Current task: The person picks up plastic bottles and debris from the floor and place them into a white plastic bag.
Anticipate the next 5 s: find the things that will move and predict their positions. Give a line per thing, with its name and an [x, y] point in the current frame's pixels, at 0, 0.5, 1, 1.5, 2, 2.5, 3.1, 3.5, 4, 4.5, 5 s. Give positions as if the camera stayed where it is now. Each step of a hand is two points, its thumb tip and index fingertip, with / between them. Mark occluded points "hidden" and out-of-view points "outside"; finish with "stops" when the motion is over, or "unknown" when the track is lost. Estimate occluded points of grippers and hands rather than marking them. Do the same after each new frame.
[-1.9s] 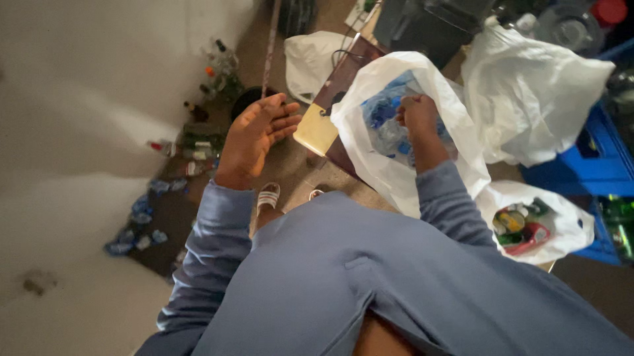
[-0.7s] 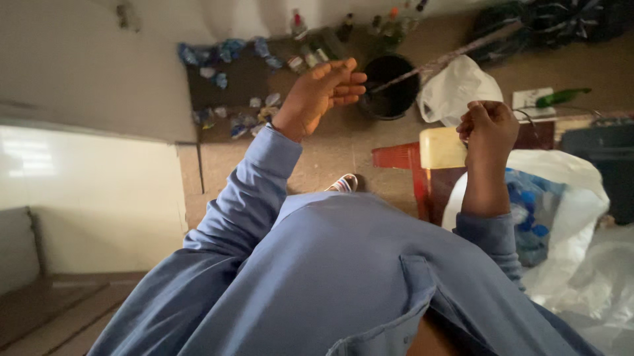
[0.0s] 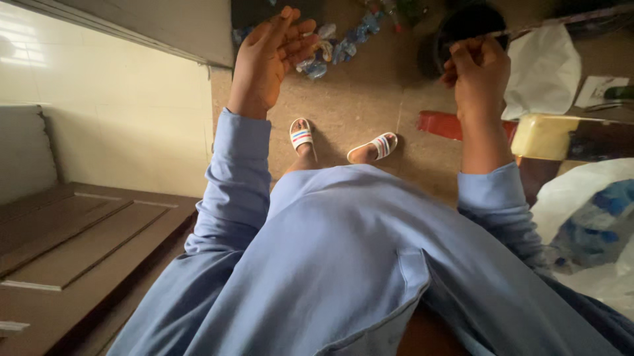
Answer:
crushed clear bottle with blue cap: [313, 67] [313, 67] [313, 67] [313, 67] [313, 67] [313, 67] [313, 67] [307, 64] [300, 62] [273, 7] outside
left hand: [282, 15]/[295, 14] [244, 16]/[259, 19] [247, 30]/[258, 29] [257, 51]/[267, 51] [258, 55]/[269, 55] [256, 54]/[266, 52] [255, 52]/[265, 51] [254, 50]/[265, 48] [252, 52]/[260, 50] [237, 34]/[242, 32] outside
right hand: [455, 44]/[458, 48] [382, 29]/[383, 32] [327, 18]/[329, 21] [314, 45]/[316, 46] [321, 72]/[319, 69] [314, 73]/[308, 70] [310, 73]/[308, 71] [304, 72]/[305, 71] [304, 67]/[303, 64] [281, 7]/[287, 2] outside

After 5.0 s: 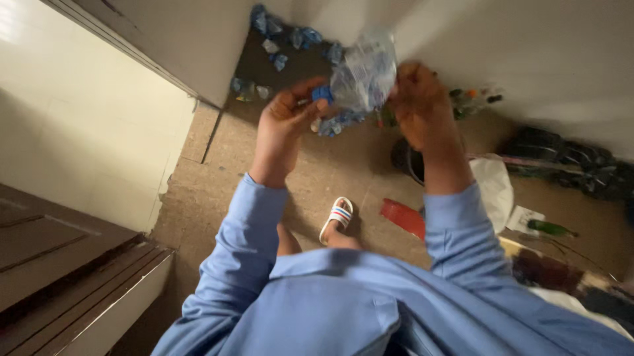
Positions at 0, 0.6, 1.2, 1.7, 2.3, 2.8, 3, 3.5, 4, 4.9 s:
crushed clear bottle with blue cap: [362, 75] [469, 34] [556, 66] outside outside outside outside outside [607, 355] hidden
left hand: [322, 105]/[319, 81] [394, 91]/[388, 54] [406, 73]/[416, 46] [504, 170]/[515, 149] [585, 332]/[590, 306] [605, 338]/[596, 312] [622, 334]/[610, 306] outside/[624, 301] [633, 322]/[620, 296] [600, 284]/[588, 260]
right hand: [401, 92]/[406, 86] [485, 7]/outside [579, 71]/[541, 43] [564, 222]/[575, 178] [585, 349]/[587, 315] [561, 329]/[543, 313] [564, 319]/[549, 305] [565, 312]/[549, 310] [559, 306]/[533, 306] [567, 311]/[557, 311]

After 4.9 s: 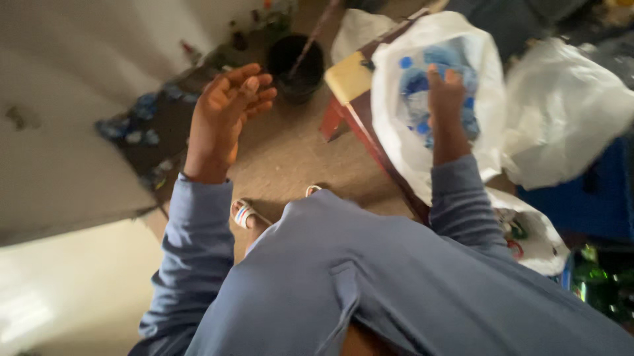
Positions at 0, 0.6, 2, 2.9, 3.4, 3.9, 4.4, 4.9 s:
left hand: [250, 80]/[255, 68] [108, 137]/[116, 121] outside outside [19, 191]/[24, 185] [33, 181]/[46, 173] [45, 181]/[59, 174] [49, 176]/[65, 171]
right hand: [430, 71]/[435, 78] [356, 61]/[360, 63] [137, 59]/[148, 56] [64, 58]/[66, 57] [54, 108]/[52, 104] [82, 134]/[80, 128] [116, 130]/[113, 127] [127, 139]/[116, 136]

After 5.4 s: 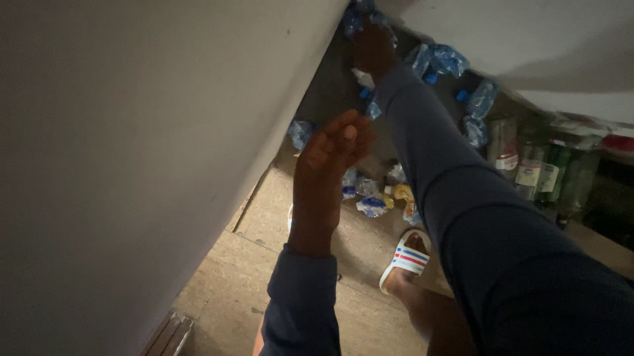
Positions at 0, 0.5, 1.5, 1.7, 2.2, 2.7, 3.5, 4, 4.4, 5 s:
crushed blue bottle with dark cap and blue label: [359, 18] [366, 14] hidden hidden hidden hidden hidden hidden outside outside
right hand: [356, 50]/[356, 37] [371, 48]/[369, 31] unknown

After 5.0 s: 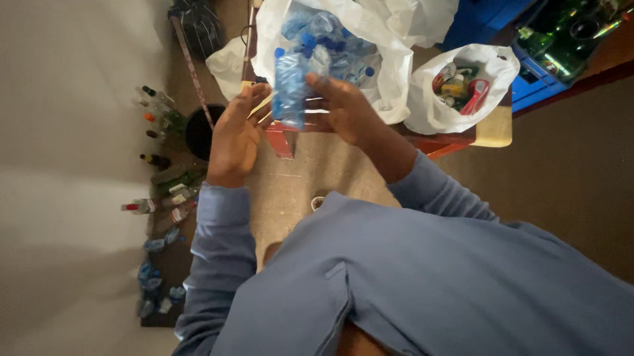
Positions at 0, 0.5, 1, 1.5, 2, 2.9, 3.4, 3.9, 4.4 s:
crushed blue bottle with dark cap and blue label: [290, 89] [341, 62] [349, 65] [360, 47] [334, 34] [327, 54] [355, 71] [341, 79] [341, 79]
white plastic bag of crushed bottles: [332, 54] [332, 54] [332, 54] [314, 57] [308, 60] [299, 70] [299, 70] [299, 73] [277, 67]
left hand: [241, 92]/[264, 85] [278, 80]/[284, 79] [283, 78]/[285, 83] [274, 48]/[279, 52] [335, 57]/[325, 55] [334, 67]/[318, 68] [367, 82]/[362, 72] [335, 69]/[333, 65] [290, 64]/[292, 62]
right hand: [315, 82]/[302, 91] [366, 61]/[359, 70] [373, 65]/[367, 73] [372, 51]/[373, 55] [342, 51]/[344, 50] [379, 59]/[383, 47] [380, 60]/[382, 49] [372, 62]/[375, 51] [331, 67]/[338, 43]

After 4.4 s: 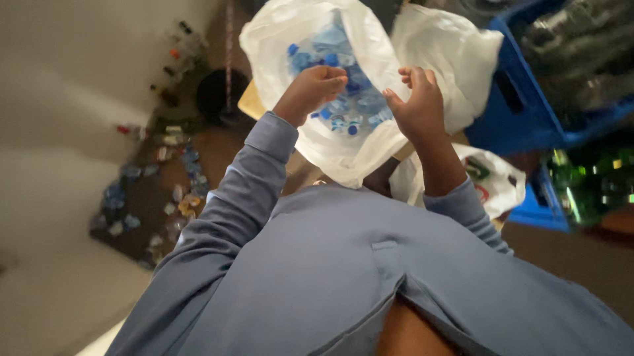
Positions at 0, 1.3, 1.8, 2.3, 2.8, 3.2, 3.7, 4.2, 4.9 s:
left hand: [344, 78]/[345, 73] [89, 206]/[99, 185] [14, 284]/[27, 259] outside/[11, 266] [7, 262]/[13, 249] [16, 263]/[18, 250] outside/[6, 233] [17, 220]/[26, 209] [58, 193]/[71, 185]
right hand: [385, 95]/[401, 73] [153, 147]/[139, 137] [74, 201]/[57, 194] [37, 171]/[21, 162] [8, 128]/outside [13, 127]/outside [32, 142]/[16, 136] [28, 145]/[20, 136] [92, 136]/[91, 132]

